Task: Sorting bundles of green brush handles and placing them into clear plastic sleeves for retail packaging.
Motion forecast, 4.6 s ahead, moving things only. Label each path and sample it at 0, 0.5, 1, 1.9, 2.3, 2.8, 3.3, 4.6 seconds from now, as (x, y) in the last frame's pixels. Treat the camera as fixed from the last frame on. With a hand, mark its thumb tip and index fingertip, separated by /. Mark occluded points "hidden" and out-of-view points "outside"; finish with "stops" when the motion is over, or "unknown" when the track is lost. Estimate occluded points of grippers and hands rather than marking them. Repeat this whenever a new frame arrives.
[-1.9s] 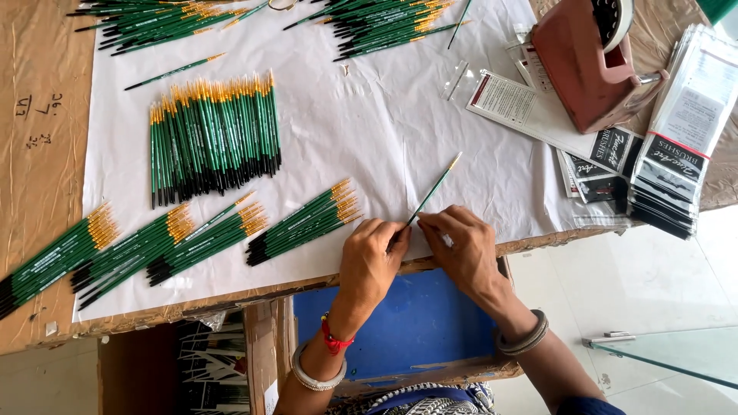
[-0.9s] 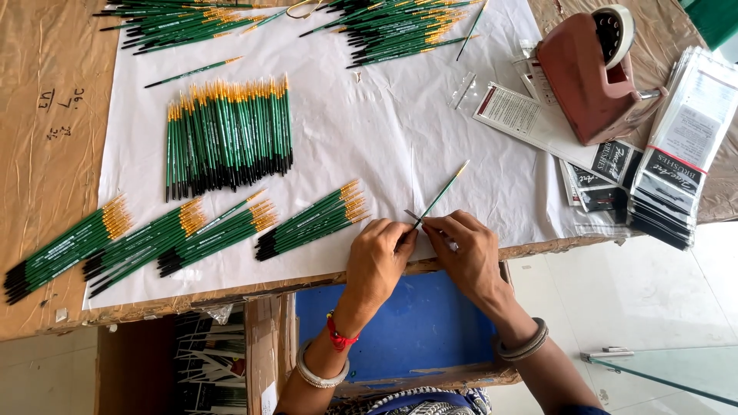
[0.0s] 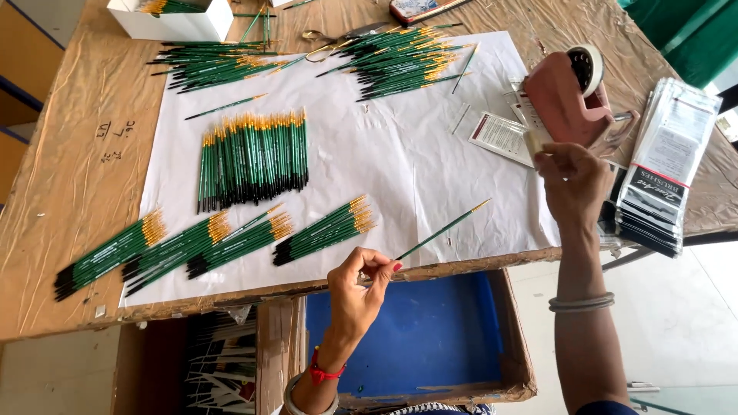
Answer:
single green paintbrush: (436, 234) (268, 245) (228, 247) hidden hidden hidden hidden hidden
bundle of green paintbrushes: hidden hidden hidden (325, 141) (326, 116) (460, 199) (436, 191) (447, 196)
left hand: (397, 262)/(386, 263) (225, 271)/(219, 266) (199, 266)/(191, 263) (144, 260)/(161, 262) (149, 258)/(165, 260) (356, 220)/(354, 201) (453, 219)/(459, 203) (428, 158)/(431, 163)

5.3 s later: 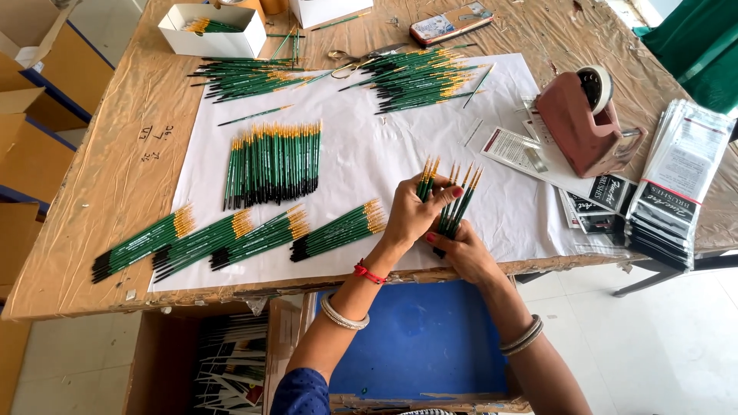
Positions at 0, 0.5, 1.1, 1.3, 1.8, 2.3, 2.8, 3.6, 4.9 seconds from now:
bundle of green paintbrushes: (442, 209) (437, 213) (413, 229) (458, 218) (442, 226) (456, 223) stops
bundle of green paintbrushes: hidden hidden hidden hidden hidden (336, 158) (346, 136) (392, 224) (391, 226)
left hand: (453, 185)/(451, 186) (458, 195)/(454, 193) (438, 202)/(429, 210) (460, 220)/(440, 220) (453, 239)/(432, 224) (302, 242)/(305, 244) (284, 236)/(287, 240) (401, 234)/(410, 219) (408, 248)/(411, 236)
right hand: (432, 238)/(426, 235) (430, 241)/(420, 227) (472, 212)/(461, 195) (543, 199)/(522, 190) (385, 171)/(390, 174) (328, 152)/(355, 147) (336, 132)/(347, 133) (379, 252)/(375, 247) (383, 258)/(381, 246)

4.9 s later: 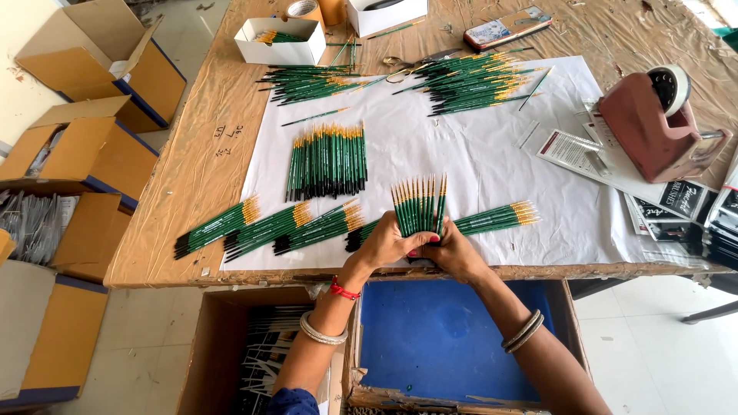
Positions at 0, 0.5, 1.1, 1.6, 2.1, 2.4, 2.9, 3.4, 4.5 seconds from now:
left hand: (436, 237)/(439, 227) (432, 237)/(441, 224) (438, 238)/(439, 231) (439, 244)/(436, 234) (400, 204)/(410, 194) (409, 203)/(407, 195) (384, 187)/(400, 183) (416, 198)/(418, 200) (407, 192)/(414, 195)

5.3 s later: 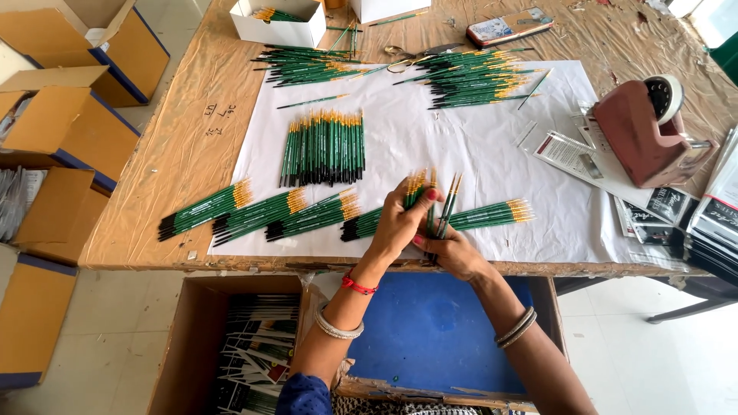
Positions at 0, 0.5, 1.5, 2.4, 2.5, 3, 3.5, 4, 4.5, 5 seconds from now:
bundle of green paintbrushes: (422, 212) (495, 190) (523, 173) stops
bundle of green paintbrushes: hidden hidden hidden hidden (365, 136) (382, 134) (422, 195) (416, 197) stops
left hand: (436, 195)/(436, 201) (507, 194)/(489, 188) (537, 177)/(537, 151) (431, 377)/(429, 380) (426, 378)/(426, 381) (417, 369)/(417, 363) (387, 311)/(394, 306) (434, 218)/(438, 206) (431, 213)/(442, 204) (430, 213)/(435, 206)
right hand: (418, 240)/(409, 227) (619, 194)/(597, 198) (611, 190)/(592, 197) (369, 129)/(382, 135) (360, 129)/(379, 131) (376, 133)/(391, 117) (400, 201)/(393, 199) (405, 228)/(404, 215) (403, 229)/(399, 225) (404, 228)/(404, 207)

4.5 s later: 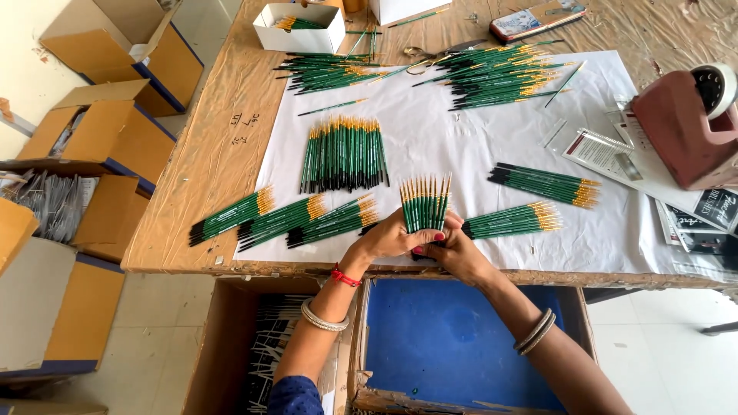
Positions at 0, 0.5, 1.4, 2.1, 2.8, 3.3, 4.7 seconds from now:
bundle of green paintbrushes: (424, 214) (425, 215) (427, 216) (428, 229) (435, 219) (429, 216) (420, 212)
single green paintbrush: hidden hidden (402, 206) (348, 115) (504, 73) stops
left hand: (444, 237)/(456, 227) (443, 236)/(450, 228) (420, 210)/(423, 199) (364, 116)/(369, 113) (443, 88)/(454, 81) (411, 209)/(410, 200) (429, 206)/(428, 204)
right hand: (419, 247)/(415, 243) (419, 248)/(419, 226) (416, 248)/(407, 242) stops

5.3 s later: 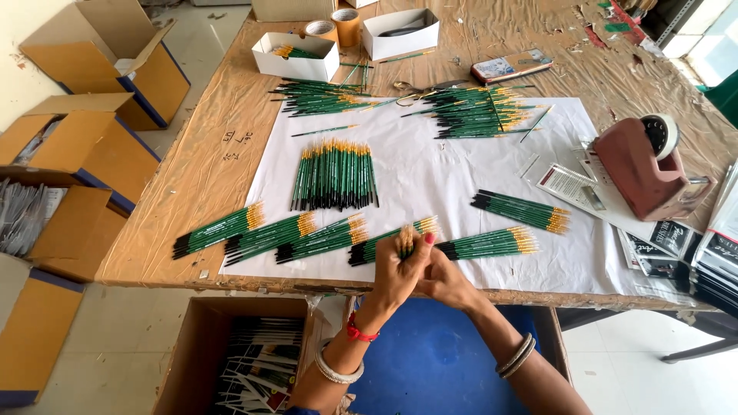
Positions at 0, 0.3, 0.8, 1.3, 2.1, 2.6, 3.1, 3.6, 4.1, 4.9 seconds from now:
bundle of green paintbrushes: (406, 246) (382, 252) (626, 323) (643, 267) outside outside (736, 324) (700, 287) (698, 287) (692, 286)
printed clear plastic sleeve: hidden hidden hidden outside outside outside (732, 241) outside (710, 254) (620, 285)
left hand: (431, 238)/(416, 253) (398, 231)/(400, 263) (524, 338)/(544, 383) outside outside/(735, 278) (721, 295)/outside (733, 264)/(733, 264) outside outside (569, 367)/(603, 350)
right hand: (406, 281)/(399, 250) (443, 301)/(436, 282) (624, 325)/(597, 327) (624, 247)/(615, 275) outside outside unknown

